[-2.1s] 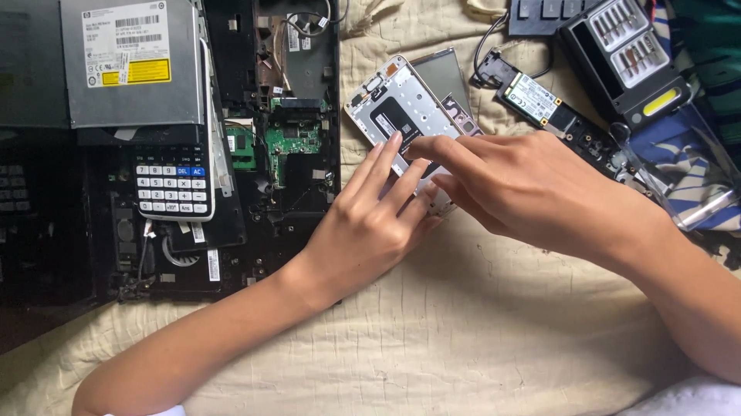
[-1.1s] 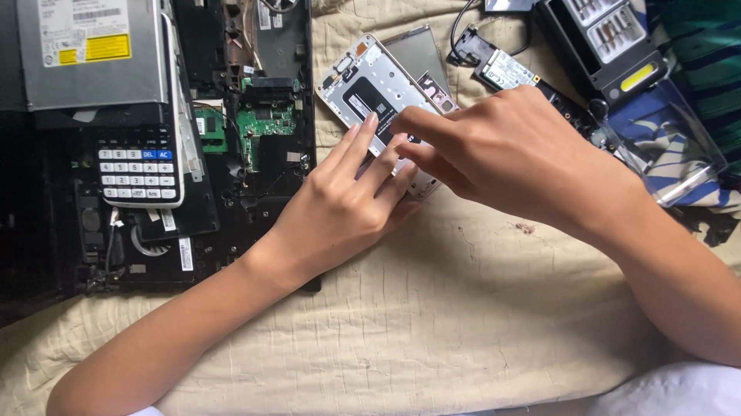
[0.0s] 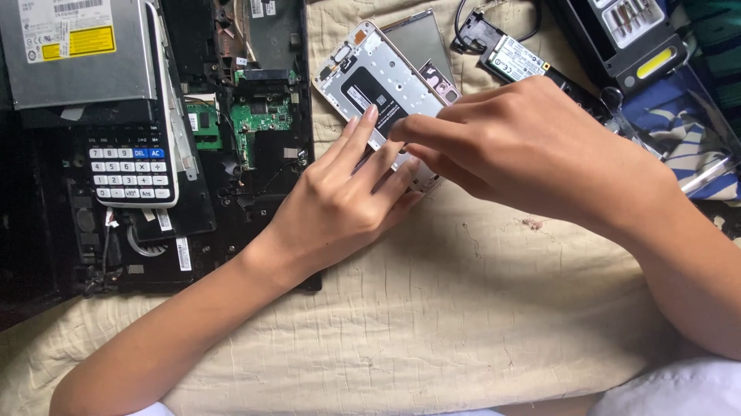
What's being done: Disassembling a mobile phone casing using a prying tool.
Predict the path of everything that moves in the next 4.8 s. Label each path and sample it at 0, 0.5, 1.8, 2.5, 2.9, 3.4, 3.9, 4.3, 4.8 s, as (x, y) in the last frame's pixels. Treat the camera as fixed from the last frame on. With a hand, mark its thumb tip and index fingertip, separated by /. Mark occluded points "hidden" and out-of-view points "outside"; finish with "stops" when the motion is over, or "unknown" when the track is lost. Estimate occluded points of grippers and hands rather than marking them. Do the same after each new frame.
left hand: (421, 188)/(415, 161) (416, 181)/(421, 153) (425, 185)/(423, 158) (418, 186)/(420, 153) (418, 185)/(415, 161) (420, 184)/(417, 160) (420, 182)/(404, 170) (403, 173)/(400, 162) (403, 173)/(400, 164)
right hand: (420, 144)/(408, 137) (428, 146)/(391, 120) (439, 154)/(409, 126) (432, 139)/(415, 128) (427, 135)/(416, 140) (451, 138)/(433, 147) (440, 155)/(451, 140) (444, 145)/(450, 143) (451, 141)/(453, 143)

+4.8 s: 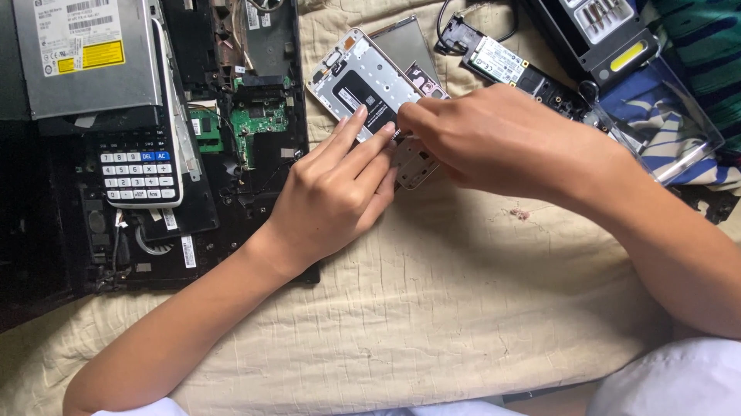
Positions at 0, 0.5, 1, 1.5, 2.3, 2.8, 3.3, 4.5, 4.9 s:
silver Samsung phone frame with black label: (370, 102) (382, 106) (383, 108) (386, 103) (374, 100) (374, 101) (373, 95) (375, 86) (371, 86)
thin silver prying tool: (405, 134) (434, 122) (463, 110) (495, 97) (438, 146) (427, 152) hidden hidden hidden
left hand: (390, 169)/(387, 160) (391, 167)/(396, 146) (391, 168)/(396, 146) (392, 167)/(399, 143) (393, 164)/(396, 140) (394, 166)/(394, 146) (397, 166)/(377, 164) (397, 166)/(389, 150) (402, 172)/(387, 158)
right hand: (435, 138)/(436, 139) (575, 9)/(610, 31) (560, 15)/(582, 13) (497, 66)/(505, 72) (399, 152)/(436, 152) (392, 153)/(437, 156) (385, 151)/(391, 140) (395, 167)/(393, 149) (392, 155)/(397, 141)

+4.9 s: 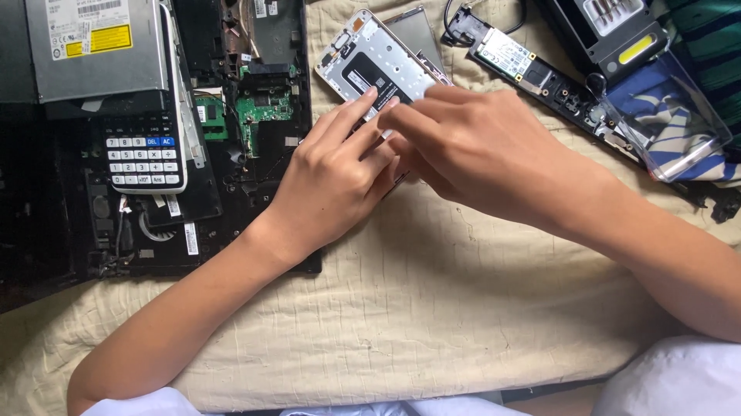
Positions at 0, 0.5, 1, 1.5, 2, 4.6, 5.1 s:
silver Samsung phone frame with black label: (377, 73) (376, 76) (381, 79) (377, 75) (377, 76) (398, 94) (399, 98)
left hand: (406, 160)/(392, 147) (402, 156)/(399, 131) (414, 169)/(398, 138) (406, 166)/(394, 146) (407, 170)/(398, 142) (414, 168)/(408, 134) (433, 186)/(379, 67)
right hand: (397, 143)/(402, 128) (395, 159)/(390, 128) (397, 141)/(421, 137) (399, 162)/(389, 135) (398, 148)/(402, 138) unknown

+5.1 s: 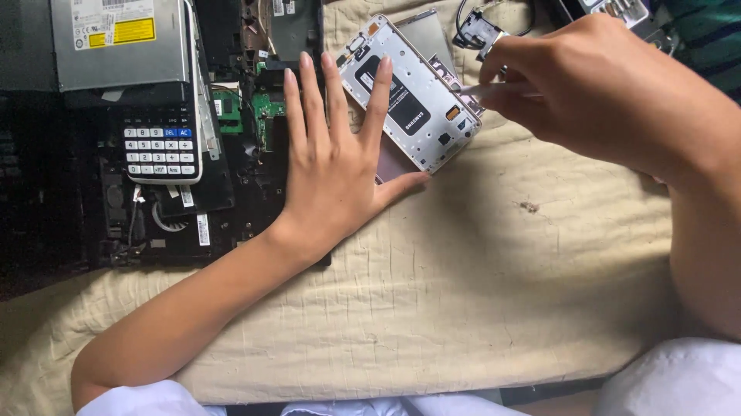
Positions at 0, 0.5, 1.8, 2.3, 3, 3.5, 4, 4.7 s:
silver Samsung phone frame with black label: (405, 95) (404, 98) (407, 136) (409, 135) (411, 132) stops
thin silver prying tool: (492, 90) (483, 104) (476, 106) (485, 107) (495, 104) hidden hidden hidden
left hand: (436, 182)/(387, 64) (439, 191)/(394, 68) (420, 195)/(428, 124) (422, 194)/(427, 123) (424, 188)/(426, 121) stops
right hand: (493, 102)/(500, 87) (479, 107)/(499, 116) (472, 115)/(476, 122) (470, 116)/(480, 121) (479, 105)/(490, 108) (471, 102)/(483, 93) (471, 101)/(484, 91) (472, 102)/(462, 88)

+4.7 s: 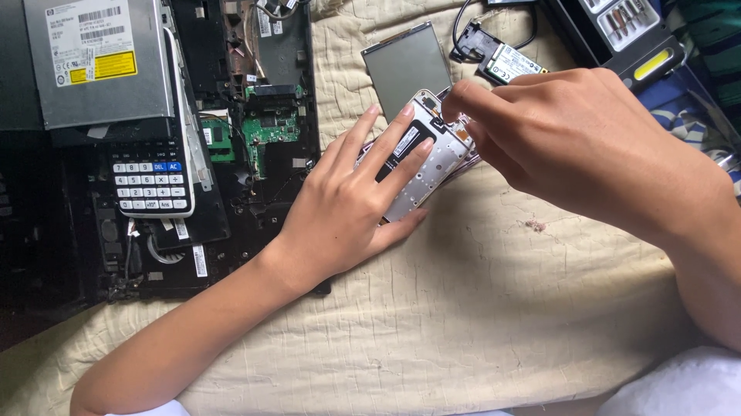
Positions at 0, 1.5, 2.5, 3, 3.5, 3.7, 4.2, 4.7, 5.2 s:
right hand: (478, 127)/(467, 112) (478, 133)/(517, 135) (477, 133)/(452, 99) (472, 128)/(491, 122) (501, 127)/(499, 134) (452, 164)/(509, 155) (485, 133)/(516, 141) (505, 129)/(512, 126) (514, 123)/(500, 130)

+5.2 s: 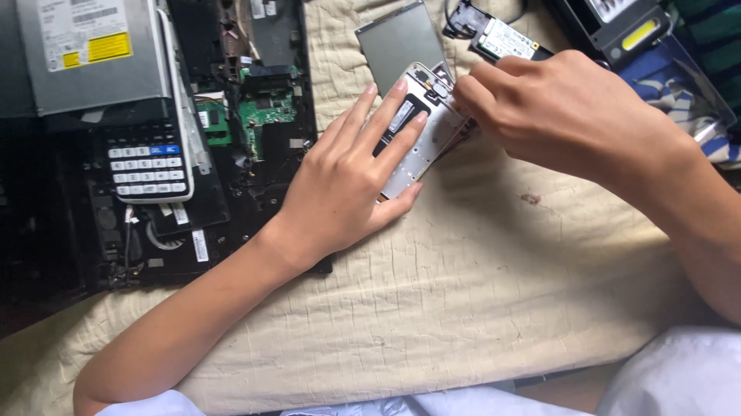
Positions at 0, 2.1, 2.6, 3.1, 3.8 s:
silver Samsung phone frame with black label: (409, 131) (408, 137) (408, 130) (399, 126) (392, 127)
left hand: (419, 181)/(423, 118) (410, 177)/(423, 133) (407, 171)/(416, 104) (402, 174)/(404, 97) (410, 153)/(357, 66)

